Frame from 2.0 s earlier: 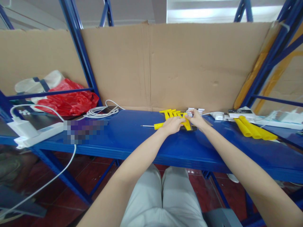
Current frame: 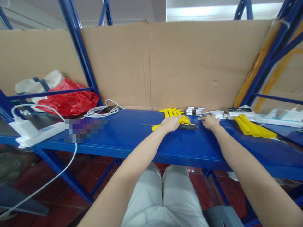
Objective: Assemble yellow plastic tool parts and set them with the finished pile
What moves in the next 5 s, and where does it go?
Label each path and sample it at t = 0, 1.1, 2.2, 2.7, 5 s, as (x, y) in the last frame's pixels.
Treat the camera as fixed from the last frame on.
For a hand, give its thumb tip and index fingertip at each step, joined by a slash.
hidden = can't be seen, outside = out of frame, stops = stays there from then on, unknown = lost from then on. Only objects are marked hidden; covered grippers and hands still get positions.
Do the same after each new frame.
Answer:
yellow plastic scraper: (180, 120) (171, 124) (171, 124) (171, 124) (166, 125)
black and yellow screwdriver: (181, 127) (181, 127) (181, 127) (181, 127) (217, 107)
left hand: (178, 122)/(182, 115) (179, 117)/(179, 116) (181, 117)/(182, 116) (181, 117)/(181, 116) (170, 116)/(171, 114)
right hand: (202, 122)/(198, 122) (185, 113)/(185, 115) (181, 113)/(182, 110) (182, 113)/(183, 111) (242, 100)/(240, 101)

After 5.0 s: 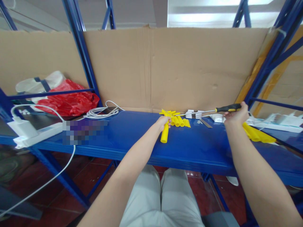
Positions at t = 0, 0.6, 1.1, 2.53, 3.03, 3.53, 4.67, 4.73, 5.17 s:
black and yellow screwdriver: (217, 110) (216, 110) (215, 109) (210, 108) (208, 107) hidden hidden hidden (208, 110)
right hand: (241, 104)/(239, 105) (241, 104)/(239, 106) (239, 103)/(237, 105) (235, 102)/(234, 104) (233, 101)/(232, 104) unknown

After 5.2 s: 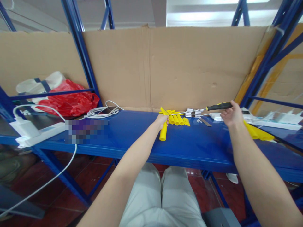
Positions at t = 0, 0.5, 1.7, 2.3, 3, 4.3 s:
right hand: (229, 100)/(233, 108) (230, 98)/(230, 105) (229, 99)/(229, 102) (230, 100)/(230, 107) (228, 96)/(230, 109) (225, 99)/(225, 106)

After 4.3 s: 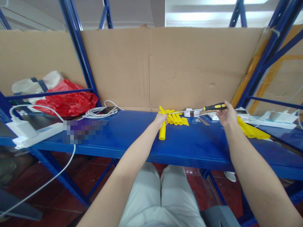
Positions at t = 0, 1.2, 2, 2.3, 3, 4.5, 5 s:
yellow plastic scraper: (163, 125) (165, 114) (174, 118) (175, 118) (177, 117) (179, 112) (179, 112)
black and yellow screwdriver: (204, 108) (177, 124) (178, 126) stops
left hand: (167, 116)/(168, 115) (165, 117)/(167, 109) (171, 120)/(175, 117) (171, 122)/(175, 118) (174, 121)/(178, 118) (176, 120)/(181, 115) (175, 117)/(180, 112)
right hand: (222, 99)/(223, 105) (188, 127)/(191, 121) (192, 123)/(192, 122) (202, 120)/(197, 120) (198, 123)/(195, 124) (182, 115)/(184, 117) (183, 113)/(187, 117)

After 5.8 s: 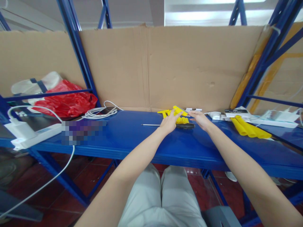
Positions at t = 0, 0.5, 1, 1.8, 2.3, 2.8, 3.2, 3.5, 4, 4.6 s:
yellow plastic scraper: (178, 112) (178, 112) (178, 113) (171, 122) (174, 125) stops
left hand: (171, 122)/(182, 113) (171, 123)/(182, 112) (172, 123)/(182, 114) (176, 117)/(174, 104) (181, 121)/(181, 110) (181, 121)/(181, 111) (182, 121)/(181, 111) (182, 122)/(182, 111) (182, 122)/(183, 112) (181, 124)/(182, 112)
right hand: (186, 112)/(186, 114) (186, 113)/(184, 114) (186, 113)/(185, 117) (203, 122)/(199, 120) (198, 122)/(194, 121) (200, 122)/(197, 123) (201, 122)/(198, 123) (197, 118)/(194, 119) (186, 112)/(185, 113) (183, 114)/(184, 115)

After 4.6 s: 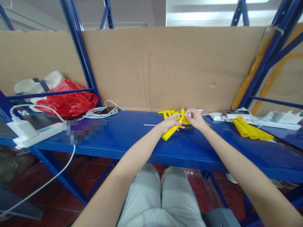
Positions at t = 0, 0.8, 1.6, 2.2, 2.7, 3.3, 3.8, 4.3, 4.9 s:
yellow plastic scraper: (175, 127) (173, 122) (168, 120) stops
black and yellow screwdriver: (186, 127) (186, 127) (184, 116) (213, 112) (217, 109) stops
left hand: (182, 125)/(183, 113) (178, 118)/(176, 107) (171, 116)/(170, 107) (171, 119)/(170, 110) (173, 118)/(171, 110) (174, 119)/(174, 110) stops
right hand: (184, 114)/(185, 115) (183, 116)/(187, 114) (194, 109)/(197, 113) (234, 103)/(234, 105) (240, 104)/(239, 106) stops

